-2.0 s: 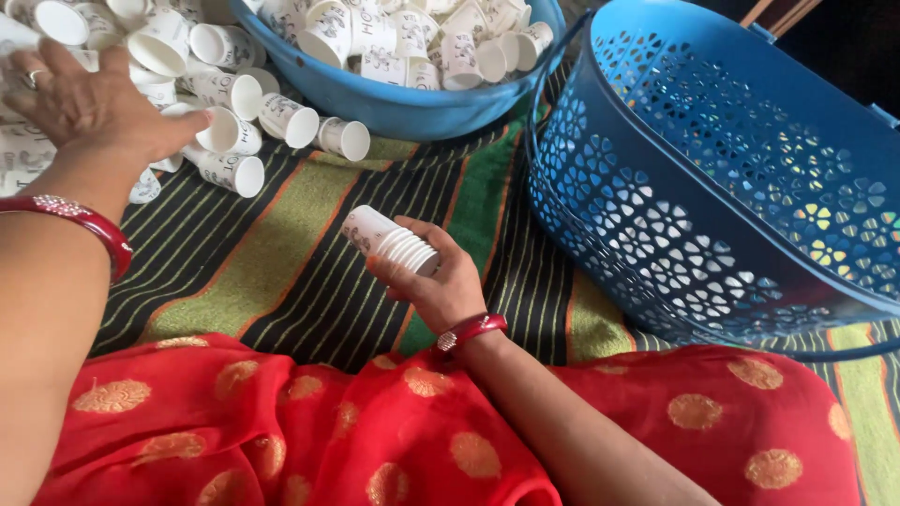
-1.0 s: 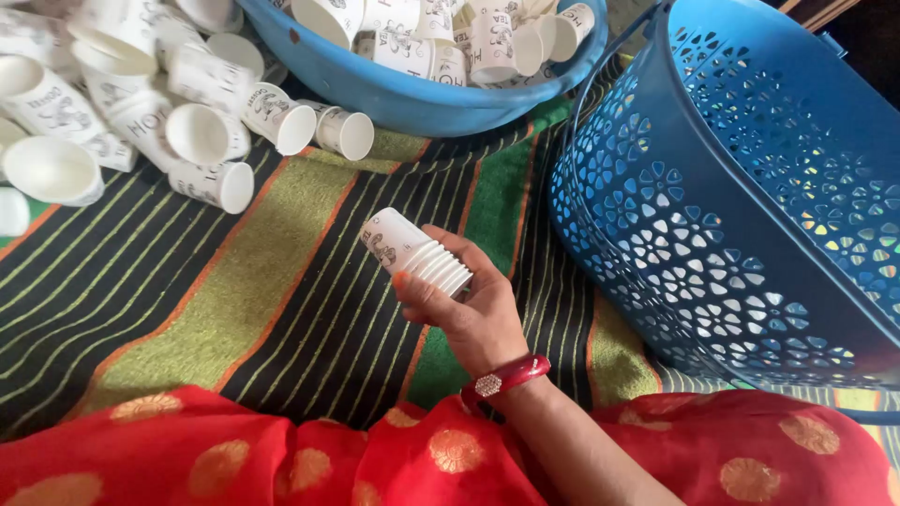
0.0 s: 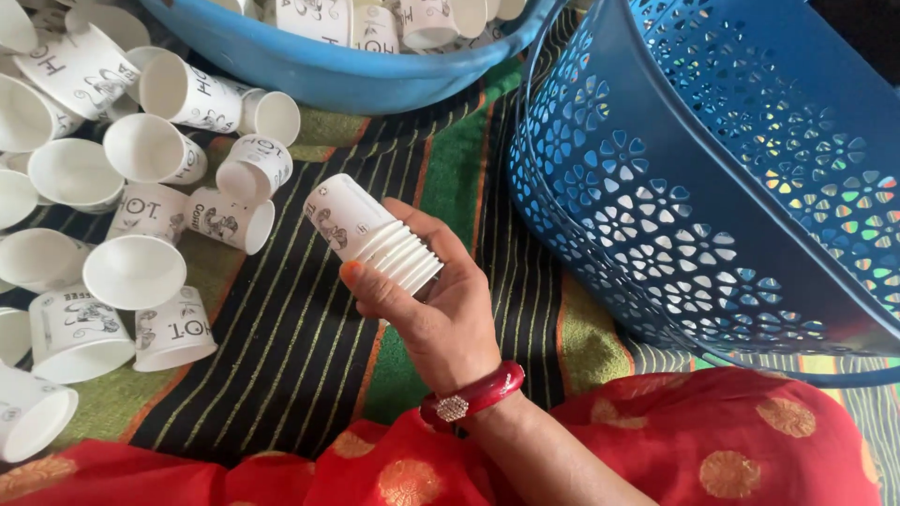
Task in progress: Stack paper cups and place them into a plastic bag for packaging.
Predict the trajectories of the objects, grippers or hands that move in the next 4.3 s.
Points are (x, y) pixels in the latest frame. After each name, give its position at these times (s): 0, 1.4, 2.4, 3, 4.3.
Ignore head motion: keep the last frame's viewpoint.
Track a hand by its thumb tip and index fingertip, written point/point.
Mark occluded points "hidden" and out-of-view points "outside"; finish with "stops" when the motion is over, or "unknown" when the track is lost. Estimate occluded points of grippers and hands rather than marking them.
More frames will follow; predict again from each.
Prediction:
stack of nested paper cups: (371, 236) (531, 224) (589, 178) (402, 348) (378, 354)
small printed paper cup: hidden hidden hidden (155, 324) (292, 341)
left hand: (139, 52)/(125, 54) (196, 180)/(150, 168) (461, 235)/(460, 189) (164, 323)/(136, 283) (311, 342)/(300, 303)
right hand: (357, 274)/(384, 215) (507, 250)/(545, 199) (573, 201)/(595, 153) (396, 401)/(412, 303) (348, 403)/(383, 319)

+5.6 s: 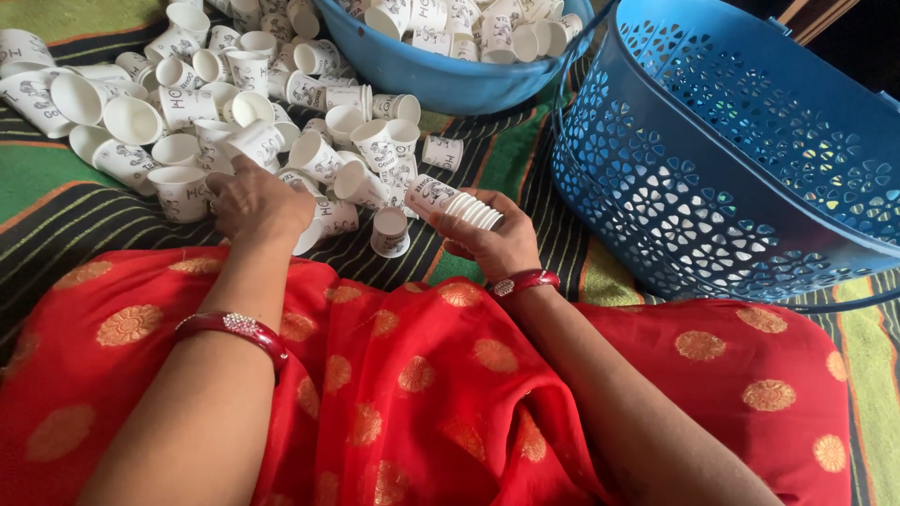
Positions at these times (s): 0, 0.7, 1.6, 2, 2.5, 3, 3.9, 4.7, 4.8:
stack of nested paper cups: (454, 205) (450, 205) (428, 219) (412, 211) (412, 208) (411, 211) (414, 207) stops
small printed paper cup: (253, 145) (269, 131) (379, 205) hidden hidden hidden hidden hidden hidden
small printed paper cup: hidden hidden hidden hidden hidden hidden (264, 117) (354, 150) (355, 151)
left hand: (299, 189)/(232, 168) (285, 142)/(235, 119) (381, 217)/(393, 192) (285, 158)/(265, 147) (246, 152)/(238, 152) (237, 136)/(231, 136) (281, 123)/(254, 84) (372, 149)/(348, 135) (374, 150)/(353, 137)
right hand: (441, 218)/(457, 198) (435, 221)/(454, 195) (407, 246)/(414, 193) (408, 239)/(416, 195) (407, 235)/(415, 193) (405, 235)/(414, 193) (408, 230)/(417, 190) stops

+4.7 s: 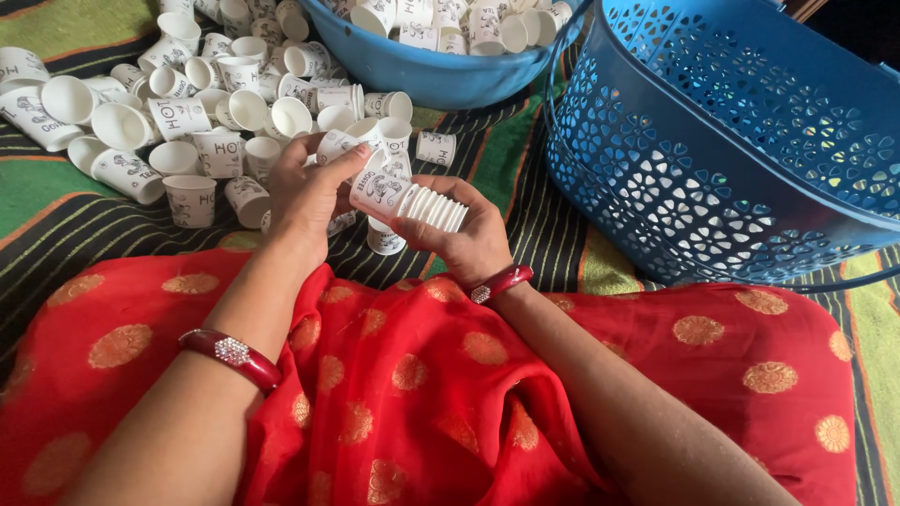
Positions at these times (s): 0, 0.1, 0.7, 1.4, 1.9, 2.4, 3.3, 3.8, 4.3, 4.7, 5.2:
stack of nested paper cups: (409, 201) (410, 202) (415, 199) (428, 199) (422, 190) (423, 190) (421, 192) (421, 200) (439, 182) stops
small printed paper cup: (345, 152) (345, 153) (346, 150) (384, 172) hidden hidden hidden hidden hidden hidden hidden
small printed paper cup: (293, 227) (293, 227) (293, 227) (293, 227) (293, 227) (307, 240) (347, 165) (376, 175) hidden hidden hidden
small printed paper cup: (385, 236) (385, 236) (385, 236) (385, 236) (385, 236) (385, 236) (385, 236) (385, 236) (385, 236) (393, 225) (343, 170)
left hand: (361, 150)/(338, 138) (363, 151)/(343, 139) (358, 148)/(347, 138) (395, 177)/(390, 159) (317, 160)/(278, 164) (328, 219)/(283, 210) (359, 148)/(342, 147) (389, 170)/(382, 169) (367, 174)/(370, 173) (393, 234)/(406, 209) (343, 156)/(340, 161)
right hand: (401, 226)/(412, 187) (401, 224)/(413, 185) (403, 220)/(418, 182) (413, 216)/(422, 175) (414, 212)/(425, 175) (414, 211)/(425, 176) (411, 214)/(422, 175) (410, 221)/(430, 180) (432, 203)/(443, 170) stops

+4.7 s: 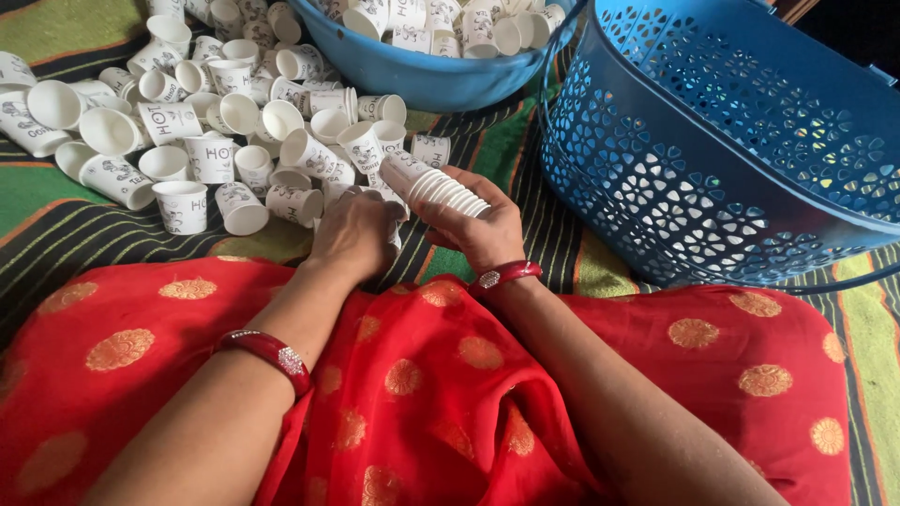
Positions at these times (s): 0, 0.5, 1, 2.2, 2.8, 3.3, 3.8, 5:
stack of nested paper cups: (436, 187) (433, 187) (418, 199) stops
small printed paper cup: (390, 233) (339, 178) (348, 173) hidden hidden hidden hidden hidden
small printed paper cup: hidden (340, 235) (340, 235) (340, 235) (347, 232) (308, 164) (343, 163) hidden
left hand: (388, 239)/(400, 214) (337, 161)/(334, 166) (327, 138)/(344, 163) (347, 225)/(289, 191) (327, 220)/(323, 194) (327, 170)/(305, 177) (354, 158)/(355, 158) (278, 143)/(268, 153)
right hand: (427, 206)/(441, 175) (427, 207)/(439, 175) (407, 220)/(419, 184) (411, 218)/(423, 183) (409, 220)/(422, 186) (409, 220)/(420, 186) (409, 221)/(420, 185) (413, 214)/(424, 180)

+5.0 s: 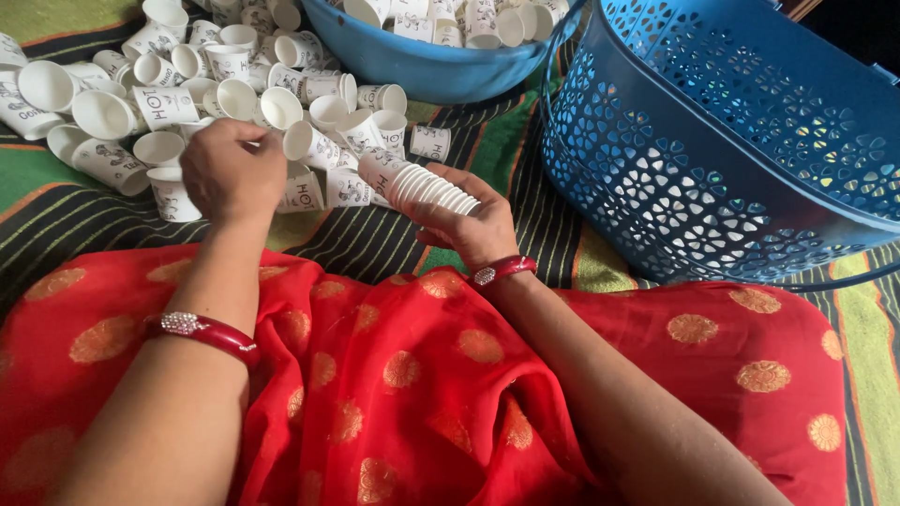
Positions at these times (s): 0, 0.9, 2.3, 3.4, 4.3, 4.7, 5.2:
small printed paper cup: (298, 193) (283, 126) (379, 174) hidden hidden hidden hidden
small printed paper cup: hidden hidden hidden (345, 199) (322, 155) (356, 159) (395, 160)
left hand: (279, 131)/(269, 141) (323, 179)/(274, 141) (370, 158)/(369, 172) (335, 206)/(337, 176) (323, 142)/(323, 155) (353, 137)/(363, 154) (379, 144)/(387, 166)

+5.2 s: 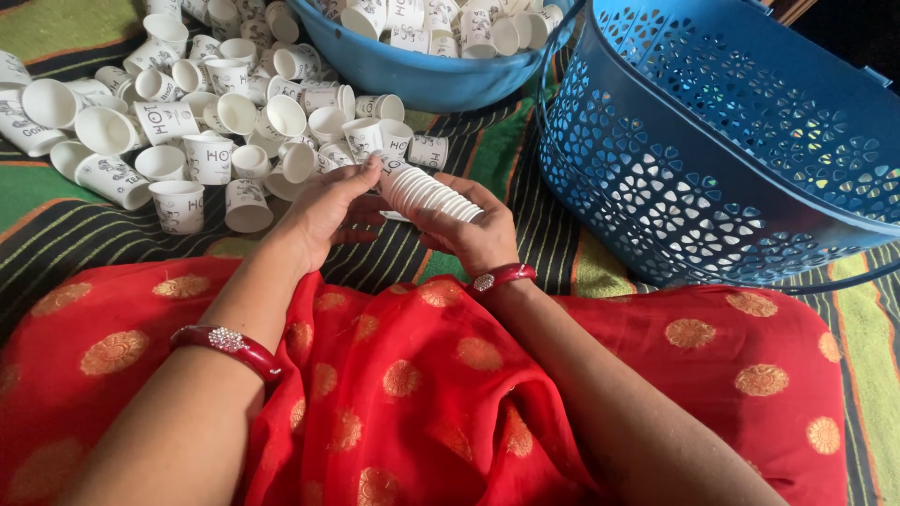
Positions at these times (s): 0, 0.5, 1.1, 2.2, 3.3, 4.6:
stack of nested paper cups: (429, 195) (456, 164) (446, 168) (421, 187) (426, 186) (481, 159)
small printed paper cup: hidden (398, 207) (401, 215) (351, 161) (375, 158) hidden
left hand: (375, 159)/(383, 179) (379, 214)/(380, 162) (390, 234)/(418, 197) (334, 137)/(339, 152) (379, 151)/(383, 150) (449, 237)/(456, 206)
right hand: (422, 213)/(434, 182) (453, 187)/(472, 161) (444, 189)/(464, 162) (422, 211)/(434, 180) (424, 212)/(433, 179) (462, 190)/(496, 136)

